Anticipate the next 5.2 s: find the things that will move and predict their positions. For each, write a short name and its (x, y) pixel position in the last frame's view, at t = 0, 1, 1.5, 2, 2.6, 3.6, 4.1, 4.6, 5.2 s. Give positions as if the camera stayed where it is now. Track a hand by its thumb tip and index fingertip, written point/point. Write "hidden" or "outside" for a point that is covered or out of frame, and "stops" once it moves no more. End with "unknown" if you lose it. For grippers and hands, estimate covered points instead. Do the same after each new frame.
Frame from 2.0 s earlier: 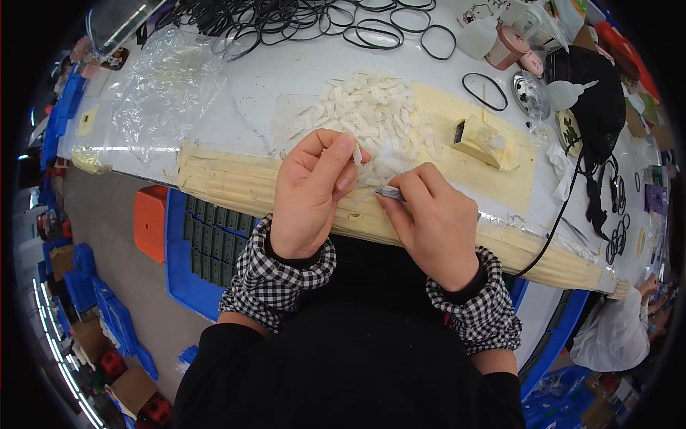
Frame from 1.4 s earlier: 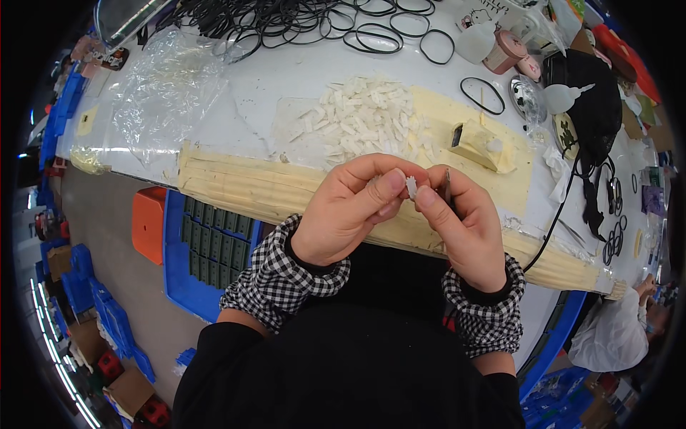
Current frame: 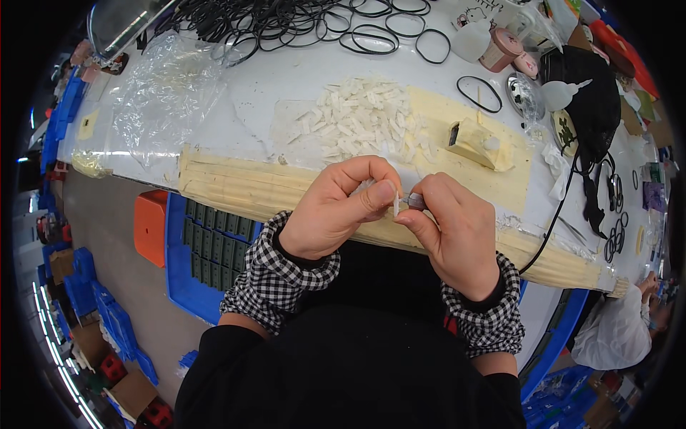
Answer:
small metal blade knife: (416, 201) (413, 207) (427, 198) (387, 170) (455, 200) (456, 217) (429, 200) (419, 200) (418, 200)
small white plastic piece: (397, 204) (395, 209) (379, 192) hidden hidden hidden hidden hidden hidden
small white plastic piece: hidden hidden hidden hidden (404, 171) (411, 197) (397, 194) (399, 203) (396, 203)
left hand: (390, 183)/(395, 195) (390, 190)/(394, 201) (364, 169)/(371, 187) (312, 146)/(329, 147) (376, 161)/(390, 158) (394, 181)/(408, 195) (390, 169)/(400, 194) (390, 172)/(400, 200) (388, 173)/(396, 198)
right hand: (391, 219)/(421, 205) (391, 222)/(424, 212) (400, 210)/(418, 187) (410, 175)/(392, 140) (418, 183)/(426, 174) (437, 202)/(429, 190) (394, 217)/(418, 199) (396, 211)/(433, 205) (396, 210)/(434, 205)

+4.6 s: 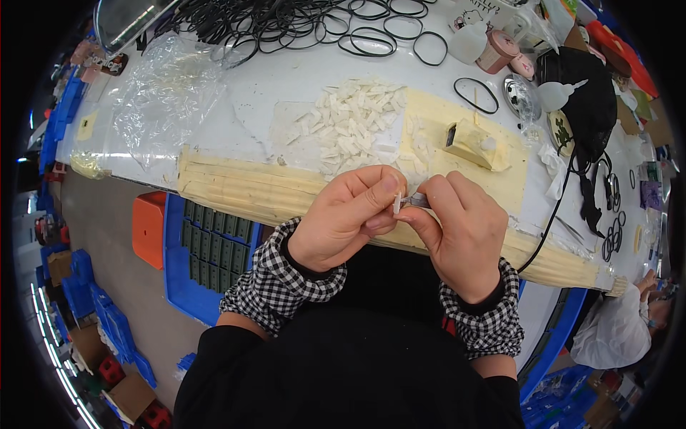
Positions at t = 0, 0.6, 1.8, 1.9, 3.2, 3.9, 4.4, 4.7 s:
small metal blade knife: (417, 199) (416, 200) (428, 201) (456, 188) (417, 200) (414, 206) stops
small white plastic piece: (398, 203) (394, 203) (396, 203) (383, 189) (397, 202) (394, 210) stops
left hand: (388, 172)/(399, 199) (387, 173)/(394, 197) (386, 171)/(390, 197) (372, 162)/(380, 184) (388, 172)/(395, 199) (390, 180)/(391, 204) stops
right hand: (395, 210)/(431, 205) (395, 210)/(432, 205) (406, 213)/(432, 203) (425, 198)/(443, 192) (393, 212)/(426, 202) (393, 218)/(427, 210) stops

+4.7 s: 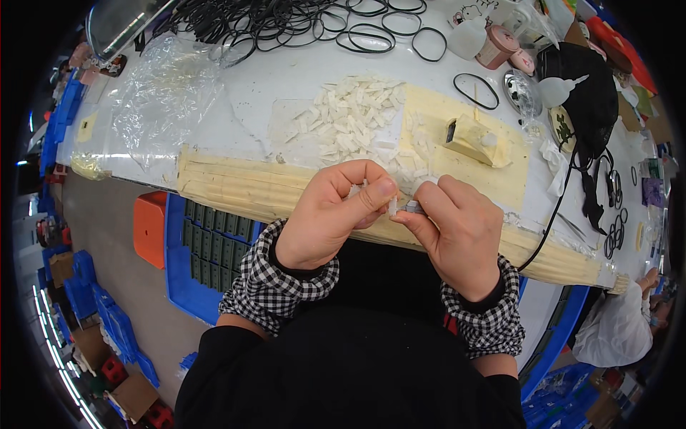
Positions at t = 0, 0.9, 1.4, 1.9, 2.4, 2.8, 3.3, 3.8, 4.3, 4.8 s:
small metal blade knife: (413, 207) (430, 205) (426, 195) (416, 195) (416, 199) (417, 198) (434, 190) (408, 194) (428, 194) (414, 196)
handful of white plastic pieces: hidden (354, 170) (361, 181) (364, 183) (364, 184) (354, 184) (341, 184) (334, 191) (361, 183) (361, 182)
small white plastic piece: hidden hidden (394, 195) (396, 198) (397, 199) (398, 200) (352, 164) hidden hidden hidden
left hand: (387, 176)/(385, 201) (376, 164)/(386, 171) (386, 171)/(397, 187) (387, 174)/(397, 186) (385, 174)/(396, 187) (386, 173)/(397, 190) (339, 144)/(357, 160) (346, 147)/(363, 149) (388, 178)/(400, 184) (383, 177)/(391, 193)
right hand: (393, 218)/(428, 208) (420, 196)/(425, 188) (396, 212)/(425, 197) (392, 208)/(426, 200) (393, 211)/(427, 205) (392, 211)/(427, 203) (414, 196)/(430, 190) (407, 199)/(412, 188) (405, 202)/(413, 198) (394, 210)/(426, 198)

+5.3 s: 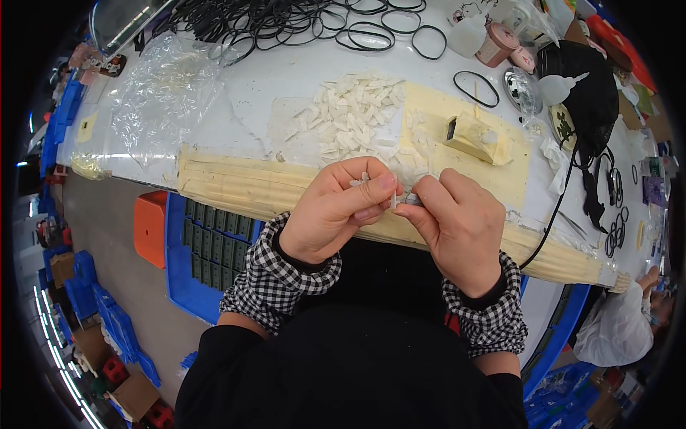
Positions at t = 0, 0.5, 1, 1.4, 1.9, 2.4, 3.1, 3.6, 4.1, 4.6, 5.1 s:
small metal blade knife: (412, 198) (412, 200) (416, 196) (404, 194) (431, 190) (426, 190) (413, 202) (414, 204) (415, 203) (414, 209) (443, 194)
handful of white plastic pieces: (360, 180) (359, 181) (358, 181) (335, 182) (358, 173) (364, 178) (363, 185) (363, 185) (364, 185) (364, 187) (347, 168)
small white plastic piece: (393, 201) (393, 202) (392, 202) (353, 158) hidden hidden hidden hidden hidden hidden hidden
small white plastic piece: hidden hidden hidden hidden (401, 184) (395, 193) (394, 208) (394, 210) (395, 210) (394, 211) (381, 179)
left hand: (385, 175)/(391, 194) (386, 177)/(389, 195) (383, 172)/(382, 194) (339, 138)/(358, 151) (380, 163)/(395, 171) (387, 167)/(397, 184) (393, 182)/(388, 201) (395, 182)/(390, 203) (394, 183)/(389, 202) (393, 184)/(388, 204) (370, 157)/(373, 173)
right hand: (395, 209)/(427, 201) (395, 212)/(428, 202) (399, 206)/(432, 197) (400, 202)/(412, 193) (411, 192)/(423, 184) (396, 208)/(418, 190) (390, 221)/(422, 200) (392, 223)/(429, 207) (392, 224)/(424, 205) (394, 224)/(424, 211) (438, 197)/(441, 187)

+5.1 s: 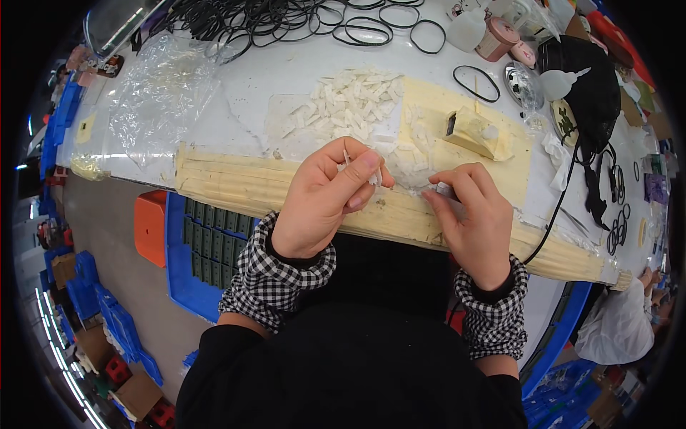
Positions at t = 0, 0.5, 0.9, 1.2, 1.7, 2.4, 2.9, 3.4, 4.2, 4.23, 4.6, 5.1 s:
small metal blade knife: (444, 190) (426, 190) (449, 186) (430, 190) (451, 199) (427, 214) (416, 198) (416, 200) (414, 205) (414, 205) (415, 206) (474, 186)
handful of white plastic pieces: (345, 164) (344, 165) (349, 184) (347, 185) (365, 187) (363, 180) (358, 182) (355, 184) (355, 187) (355, 187) (355, 188) (359, 179)
small white plastic piece: hidden hidden hidden hidden (410, 195) (399, 200) (396, 202) (395, 202) (394, 205) (394, 205) (393, 207) (390, 191)
left hand: (369, 153)/(372, 169) (371, 155)/(376, 164) (346, 138)/(368, 163) (350, 139)/(374, 162) (400, 184)/(418, 179) (387, 173)/(397, 187) (389, 176)/(396, 187) (388, 176)/(392, 190) unknown
right hand: (438, 193)/(441, 183) (425, 197)/(430, 185) (444, 188)/(448, 179) (429, 196)/(436, 187) (416, 201)/(419, 200) (398, 219)/(412, 202) (393, 209)/(433, 201) (392, 211)/(432, 204) (393, 215)/(431, 206) (393, 216)/(431, 207) (394, 216)/(432, 207) (457, 184)/(468, 182)

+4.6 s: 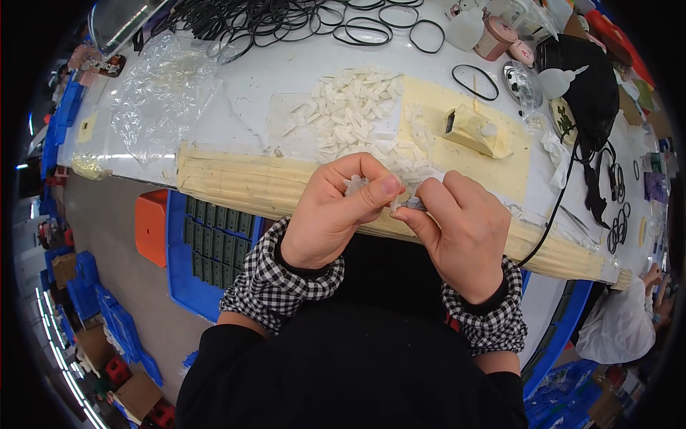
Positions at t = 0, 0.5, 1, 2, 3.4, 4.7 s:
small metal blade knife: (415, 203) (473, 183) (463, 190) (431, 193) (423, 201) (437, 208)
handful of white plastic pieces: (355, 186) (359, 176) (359, 188) (367, 180) (374, 188) (363, 187)
small white plastic piece: (393, 204) (390, 188) hidden hidden hidden hidden
left hand: (387, 180)/(390, 193) (381, 166)/(397, 181) (360, 153)/(376, 169) (391, 170)/(398, 187) (397, 177)/(403, 198) (395, 175)/(398, 195)
right hand: (394, 213)/(431, 204) (456, 182)/(467, 179) (452, 193)/(459, 186) (402, 211)/(430, 194) (398, 217)/(430, 204) (406, 219)/(431, 209)

